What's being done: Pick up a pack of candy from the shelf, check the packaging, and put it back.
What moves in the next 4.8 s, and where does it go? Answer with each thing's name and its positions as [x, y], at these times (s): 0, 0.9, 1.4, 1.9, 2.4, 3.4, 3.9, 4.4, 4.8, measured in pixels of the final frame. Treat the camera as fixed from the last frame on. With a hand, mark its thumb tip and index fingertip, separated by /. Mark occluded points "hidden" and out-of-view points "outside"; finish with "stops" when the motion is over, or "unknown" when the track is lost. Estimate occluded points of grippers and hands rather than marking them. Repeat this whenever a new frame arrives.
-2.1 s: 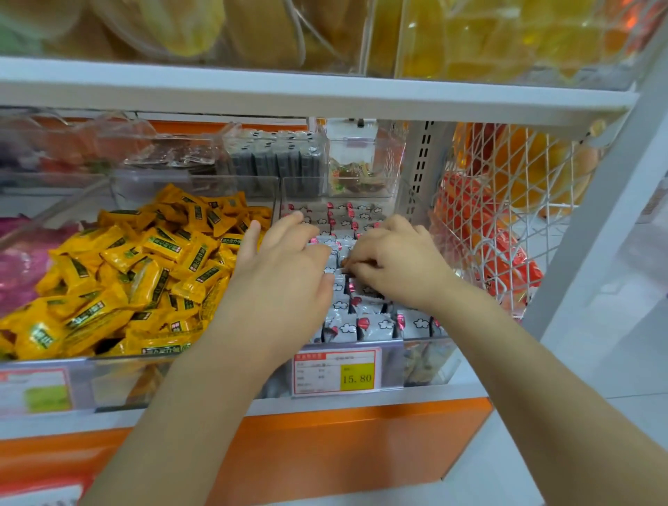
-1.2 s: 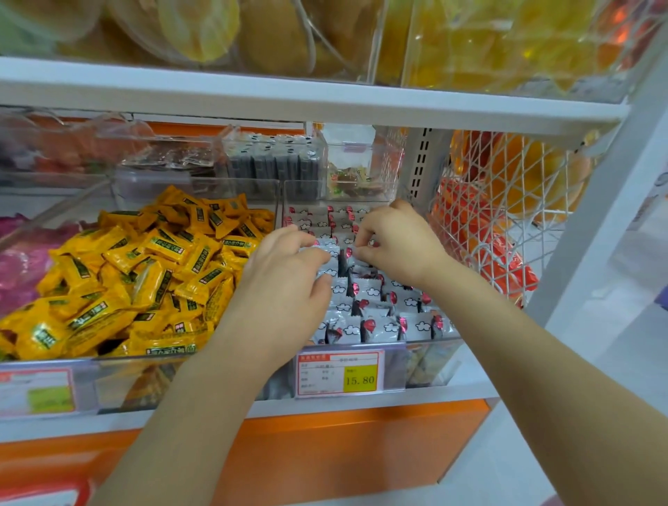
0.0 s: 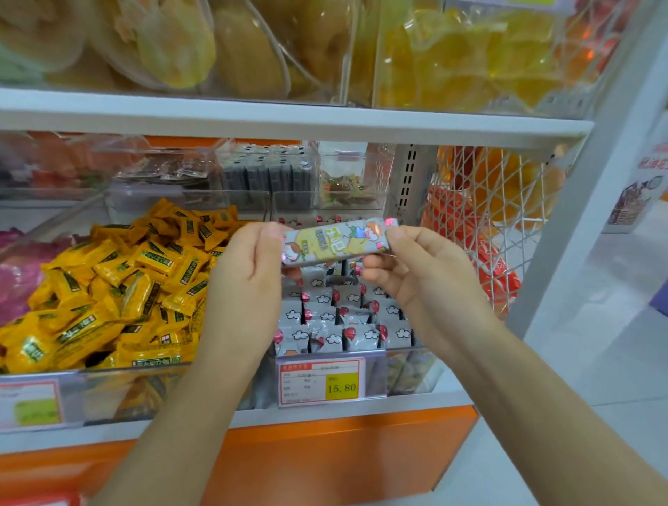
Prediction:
silver cartoon-printed candy pack: [336, 241] [350, 244] [347, 255] [345, 267] [339, 247] [337, 271] hidden hidden hidden
silver cartoon-printed candy pack: hidden hidden hidden hidden hidden hidden [332, 248] [342, 239] [334, 229]
left hand: [272, 220]/[301, 235] [294, 253]/[314, 205] [313, 243]/[324, 212] [317, 237]/[312, 270] [327, 238]/[323, 213] [324, 278]/[313, 246] [317, 275]/[309, 247] [294, 238]/[297, 228] [258, 205]/[288, 222]
right hand: [385, 231]/[378, 239] [405, 226]/[406, 234] [377, 238]/[372, 242] [371, 236]/[368, 247] [367, 236]/[369, 222] [342, 258]/[328, 254] [328, 233]/[329, 235] [388, 222]/[387, 229] [387, 222]/[377, 224]

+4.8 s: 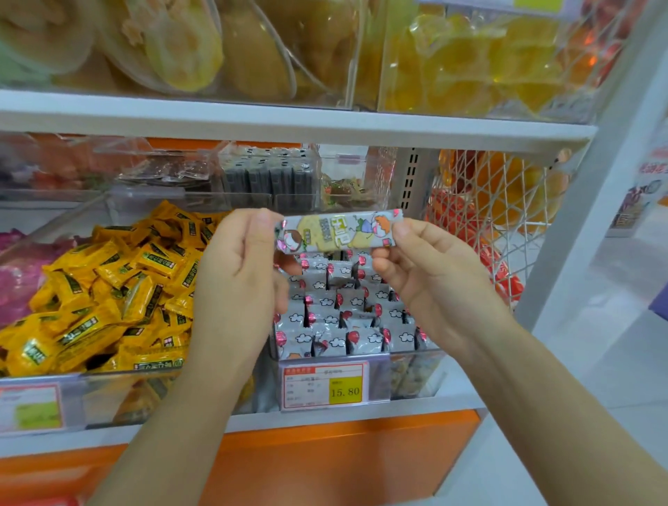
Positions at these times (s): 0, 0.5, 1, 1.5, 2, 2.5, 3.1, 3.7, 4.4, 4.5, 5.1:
silver cartoon-printed candy pack: [338, 232] [351, 234] [364, 236] [353, 259] [344, 264] [382, 225] [337, 263] hidden hidden hidden hidden
silver cartoon-printed candy pack: hidden hidden hidden hidden hidden hidden hidden [333, 246] [372, 250] [368, 257] [337, 236]
left hand: [263, 207]/[292, 224] [306, 240]/[317, 228] [317, 239]/[330, 215] [306, 252]/[322, 215] [301, 234]/[302, 260] [327, 260]/[318, 223] [325, 286]/[316, 259] [324, 280]/[316, 265] [319, 263]/[310, 250] [313, 258]/[312, 260] [264, 222]/[283, 220]
right hand: [391, 225]/[381, 227] [398, 239]/[393, 223] [404, 235]/[402, 204] [384, 235]/[389, 248] [371, 239]/[365, 239] [400, 213]/[414, 202] [342, 245]/[323, 250] [331, 234]/[334, 241] [416, 232]/[412, 238] [410, 239]/[407, 247] [385, 254]/[390, 240]

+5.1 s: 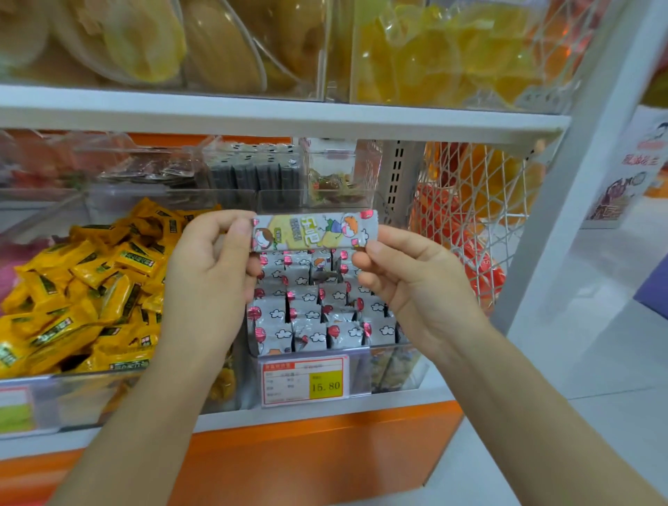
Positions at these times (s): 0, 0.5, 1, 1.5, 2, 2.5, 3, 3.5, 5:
silver cartoon-printed candy pack: [314, 231] [335, 234] [332, 230] [330, 232] [315, 243] [327, 249] [335, 247] [332, 266] [324, 220]
left hand: [239, 217]/[259, 215] [280, 247]/[280, 235] [275, 240]/[267, 239] [261, 220]/[268, 213] [246, 205]/[250, 252] [258, 217]/[271, 221] [309, 245]/[311, 222] [307, 236]/[310, 250] [335, 257]/[324, 244]
right hand: [363, 247]/[368, 234] [388, 238]/[392, 226] [390, 228]/[389, 230] [381, 232]/[369, 213] [369, 232]/[355, 221] [366, 223]/[365, 224] [359, 242]/[349, 222] [353, 225]/[352, 253] [317, 217]/[321, 190]

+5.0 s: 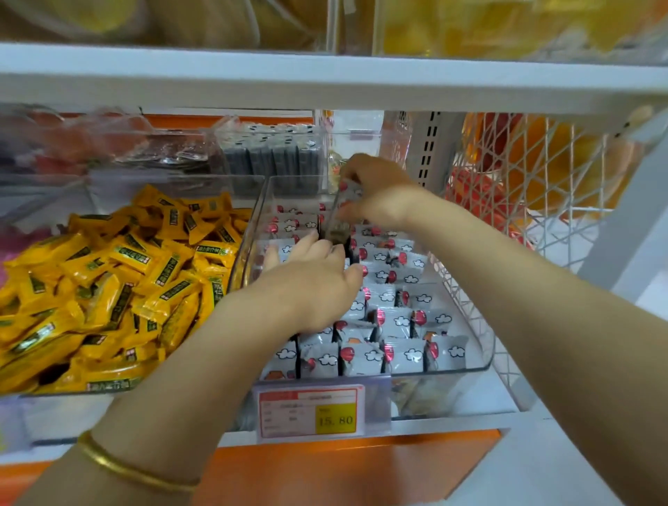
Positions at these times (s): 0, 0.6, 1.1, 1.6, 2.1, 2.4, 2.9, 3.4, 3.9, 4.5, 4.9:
silver cartoon-printed candy pack: hidden hidden [330, 213] [354, 190] [375, 224] [385, 235] [382, 255] [376, 265] [382, 276] [382, 279] [380, 261]
left hand: [353, 257]/[341, 239] [352, 255]/[339, 228] [349, 257]/[335, 226] [329, 246]/[323, 205] [318, 218]/[334, 215] [313, 228]/[333, 233] [310, 252]/[332, 237] [332, 250]/[341, 218] [354, 270]/[360, 244] [342, 249]/[352, 265] [312, 237]/[338, 238]
right hand: [333, 208]/[339, 176] [342, 197]/[327, 197] [323, 196]/[324, 204] [380, 160]/[380, 163] [434, 210]/[442, 219] [449, 241]/[456, 237] [457, 255]/[468, 246] [427, 253]/[420, 226] [430, 237]/[430, 249] [422, 243]/[420, 252] [429, 257]/[421, 217]

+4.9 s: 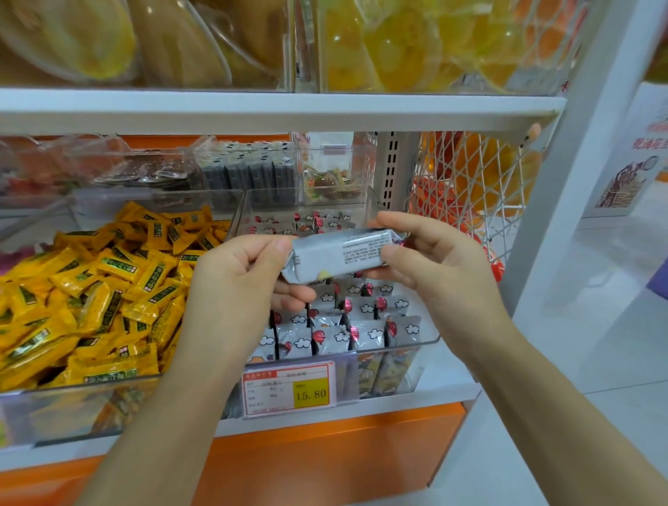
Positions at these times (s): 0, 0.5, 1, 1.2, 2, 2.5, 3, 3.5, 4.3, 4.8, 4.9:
silver cartoon-printed candy pack: [342, 255] [346, 252] [334, 255] [339, 258] [356, 201] [309, 214] hidden hidden hidden hidden hidden
silver cartoon-printed candy pack: hidden hidden hidden hidden hidden hidden hidden [309, 204] [353, 222] [352, 228] [354, 232]
left hand: [283, 237]/[305, 236] [284, 241]/[312, 225] [295, 246]/[308, 218] [296, 249]/[309, 216] [317, 252]/[297, 223] [330, 258]/[308, 238] [330, 261]/[309, 238] [320, 244]/[305, 236] [290, 218]/[305, 234] [288, 240]/[301, 243] [293, 240]/[309, 226]
right hand: [383, 249]/[375, 217] [396, 246]/[387, 222] [389, 241]/[381, 246] [393, 240]/[385, 248] [355, 202]/[378, 180] [302, 218]/[302, 200] [305, 201]/[305, 198] [321, 171]/[320, 178] [404, 225]/[401, 226] [406, 232]/[409, 213] [407, 235]/[406, 215]

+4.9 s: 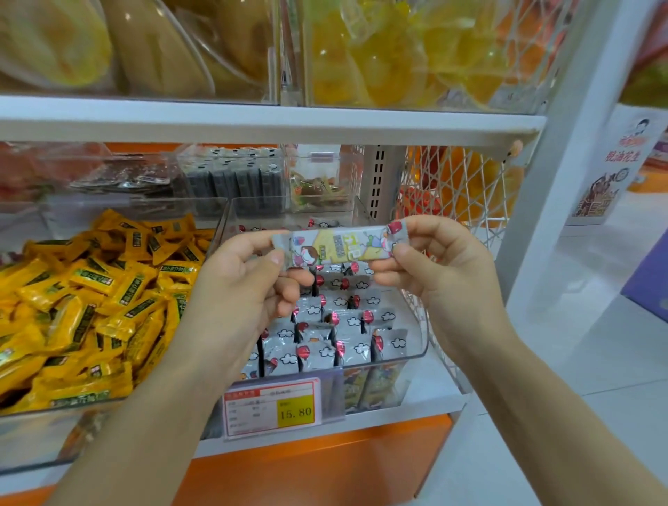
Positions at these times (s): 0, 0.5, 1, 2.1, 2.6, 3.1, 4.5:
silver cartoon-printed candy pack: [340, 245] [331, 258] [342, 268] [343, 278] [329, 250] [324, 190] hidden
left hand: [278, 252]/[295, 238] [285, 242]/[296, 237] [318, 271]/[321, 238] [299, 245]/[318, 253] [301, 245]/[298, 227] [316, 235]/[295, 216] [333, 293]/[308, 255]
right hand: [394, 247]/[392, 229] [375, 255]/[379, 252] [375, 245]/[378, 255] [375, 254]/[375, 272] [356, 248]/[347, 230] [334, 174]/[336, 172] [316, 217]/[299, 212]

